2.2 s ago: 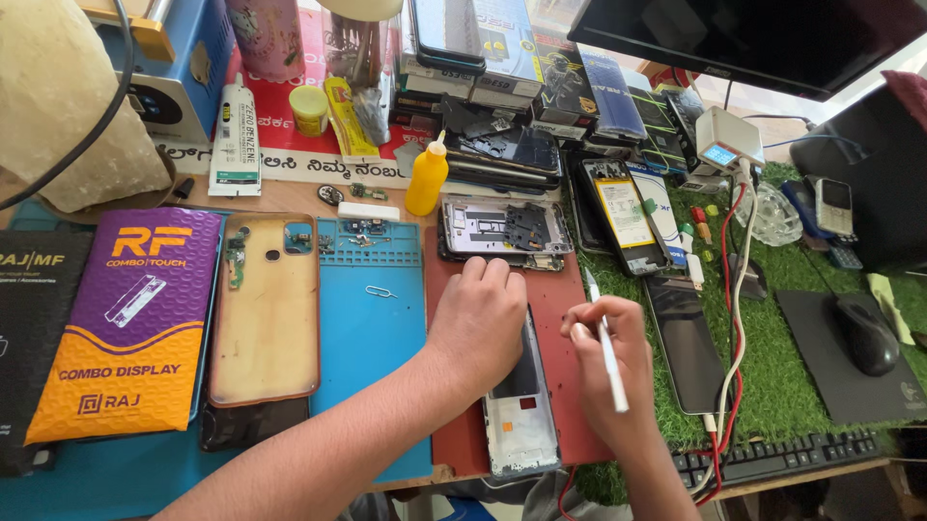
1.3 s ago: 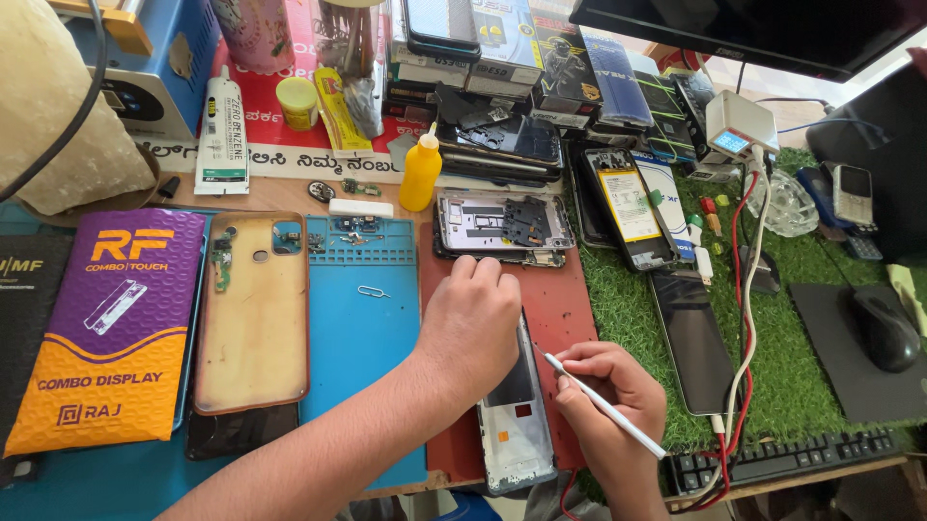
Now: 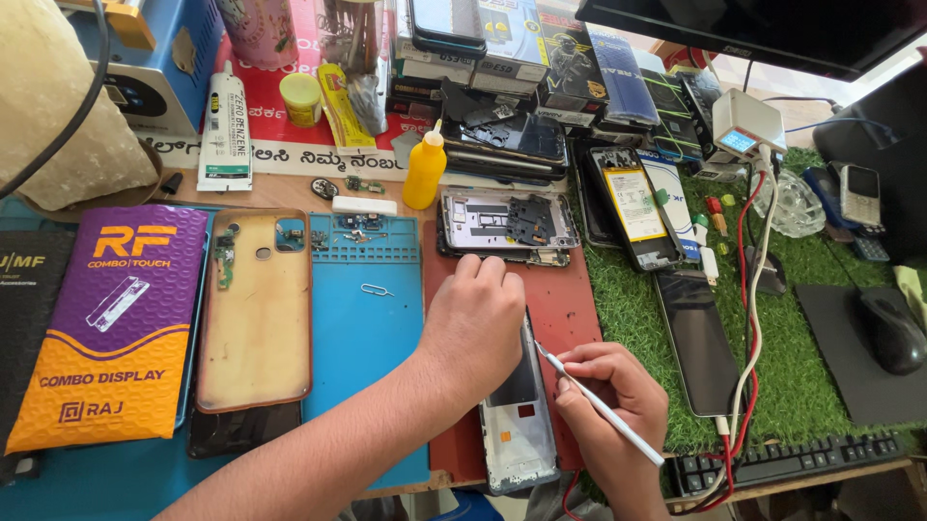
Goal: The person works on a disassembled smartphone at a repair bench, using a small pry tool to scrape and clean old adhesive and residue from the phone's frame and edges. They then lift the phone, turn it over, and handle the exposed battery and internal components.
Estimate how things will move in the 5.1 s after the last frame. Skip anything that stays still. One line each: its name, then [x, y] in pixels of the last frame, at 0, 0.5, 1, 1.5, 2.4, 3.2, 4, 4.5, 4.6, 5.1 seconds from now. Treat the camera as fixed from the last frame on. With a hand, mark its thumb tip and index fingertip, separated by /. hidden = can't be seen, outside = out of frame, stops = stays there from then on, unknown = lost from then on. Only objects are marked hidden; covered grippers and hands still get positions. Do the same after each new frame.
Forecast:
silver craft knife: [600, 404] [598, 405] [591, 410] [571, 398] [600, 404] [582, 393] stops
right hand: [563, 383]/[569, 372] [564, 382]/[572, 372] [555, 383]/[567, 375] [542, 374]/[550, 360] [564, 370]/[570, 368] [554, 369]/[562, 366] stops

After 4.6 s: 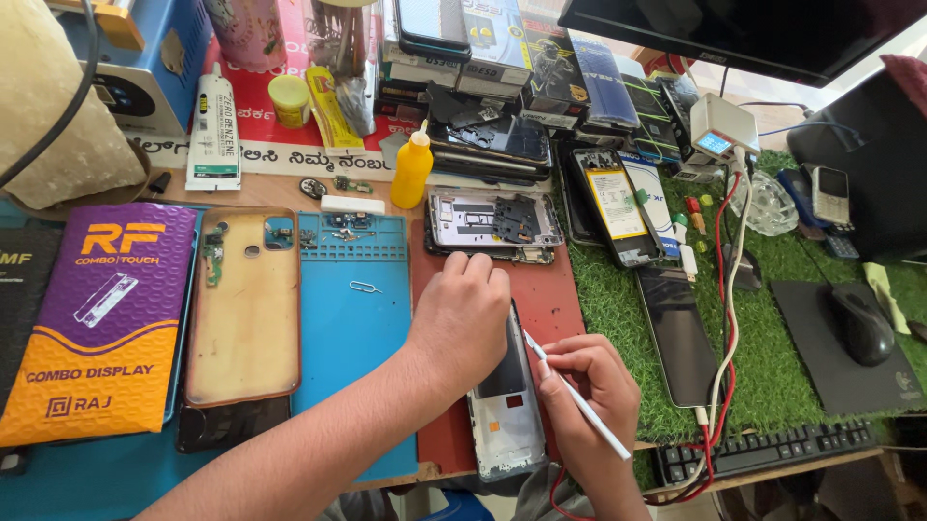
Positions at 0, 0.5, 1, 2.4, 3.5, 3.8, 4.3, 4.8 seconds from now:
silver craft knife: [575, 394] [572, 393] [557, 379] [589, 385] [589, 387] [595, 384] [585, 391] [583, 384]
right hand: [546, 366]/[551, 364] [543, 368]/[551, 367] [535, 361]/[540, 352] [561, 348]/[560, 353] [564, 349]/[560, 355] [584, 348]/[559, 348] [552, 367]/[555, 361] [553, 359]/[557, 357]

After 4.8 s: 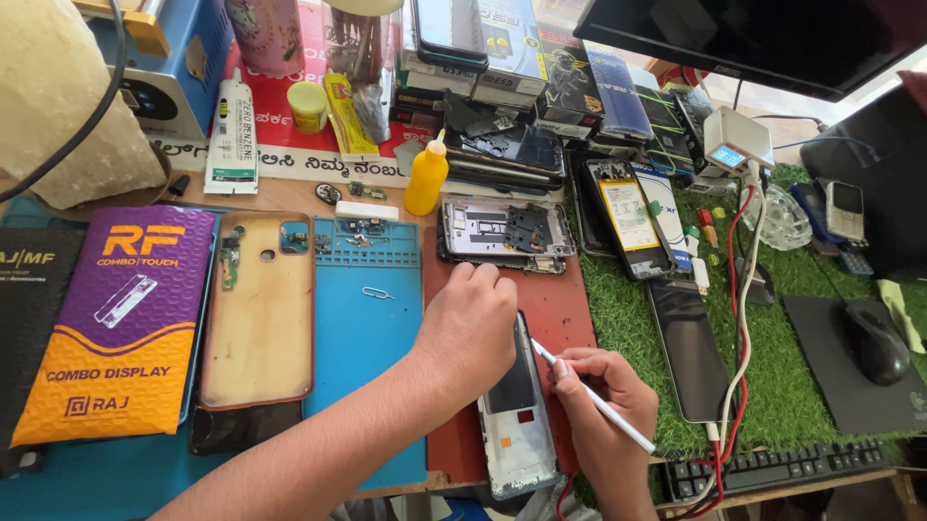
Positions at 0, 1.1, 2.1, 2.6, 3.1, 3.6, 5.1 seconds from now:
silver craft knife: [591, 395] [590, 393] [590, 380] [598, 384] [591, 388] [592, 383] [578, 379]
left hand: [492, 325]/[496, 313] [508, 315]/[504, 318] stops
right hand: [561, 370]/[565, 367] [562, 363]/[563, 367] [565, 352]/[560, 356] [574, 356]/[572, 359] [562, 359]/[560, 362] [565, 354]/[564, 359] [549, 352]/[550, 355]

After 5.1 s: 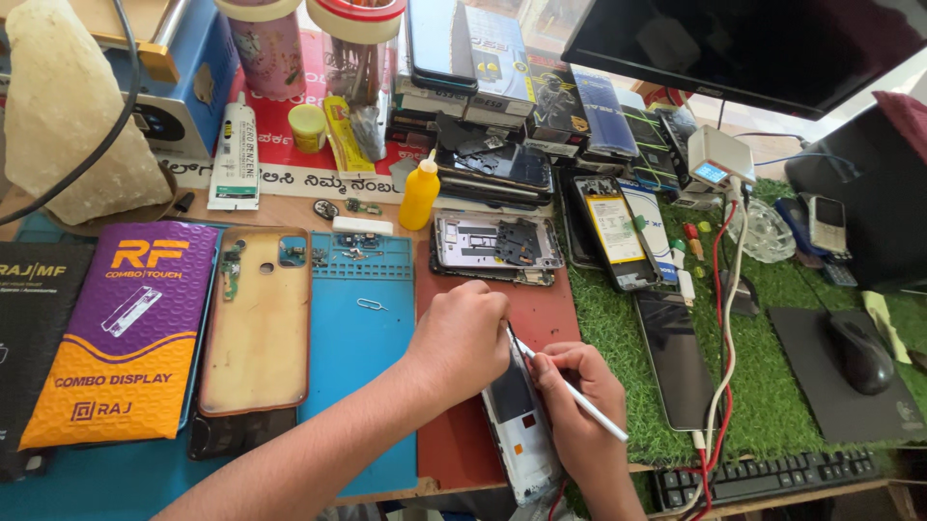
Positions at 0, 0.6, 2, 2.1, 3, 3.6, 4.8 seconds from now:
silver craft knife: [569, 389] [589, 364] [582, 373] [581, 374] [570, 368] stops
left hand: [499, 323]/[494, 327] [498, 325]/[492, 328] [497, 325]/[493, 328] [496, 325]/[492, 328] [497, 322]/[492, 326] [499, 321]/[493, 325] [494, 318]/[491, 297]
right hand: [541, 363]/[542, 365] [558, 349]/[554, 341] [550, 356]/[551, 354] [550, 358]/[551, 356] [544, 355]/[540, 348] [539, 350]/[541, 343] [542, 354]/[538, 352]

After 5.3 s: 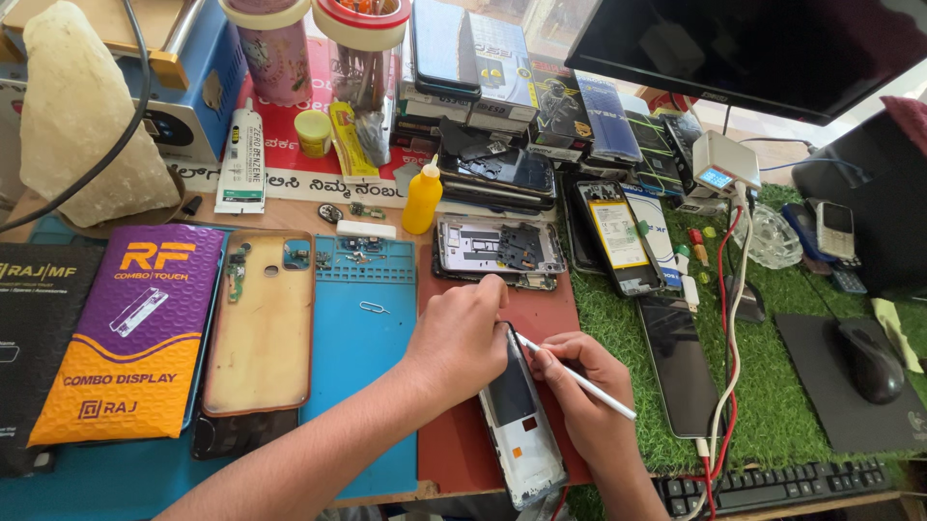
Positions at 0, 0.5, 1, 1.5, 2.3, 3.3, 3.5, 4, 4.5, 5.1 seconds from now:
silver craft knife: [574, 376] [571, 370] [580, 370] [576, 375] [589, 381] [590, 382] [586, 378] [592, 382] stops

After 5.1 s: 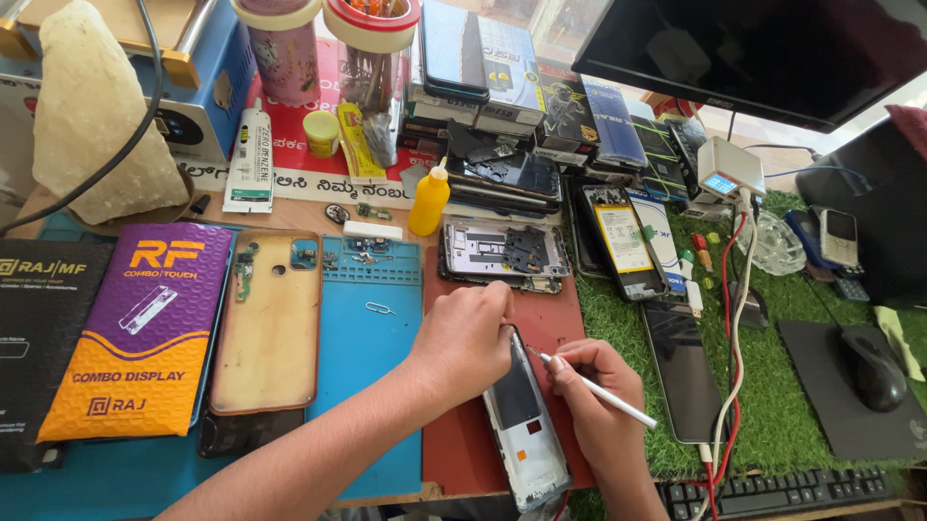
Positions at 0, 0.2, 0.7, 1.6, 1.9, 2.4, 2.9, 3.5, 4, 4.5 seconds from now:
silver craft knife: [595, 389] [588, 383] [592, 384] [598, 387] [597, 387] [600, 388] [602, 385] [597, 379] [568, 362] [572, 349]
right hand: [556, 363]/[556, 359] [552, 364]/[551, 360] [555, 362]/[553, 357] [558, 363]/[557, 361] [556, 363]/[556, 363] [559, 363]/[558, 361] [563, 359]/[560, 356] [565, 356]/[564, 350] [531, 350]/[538, 343] [547, 331]/[559, 328]

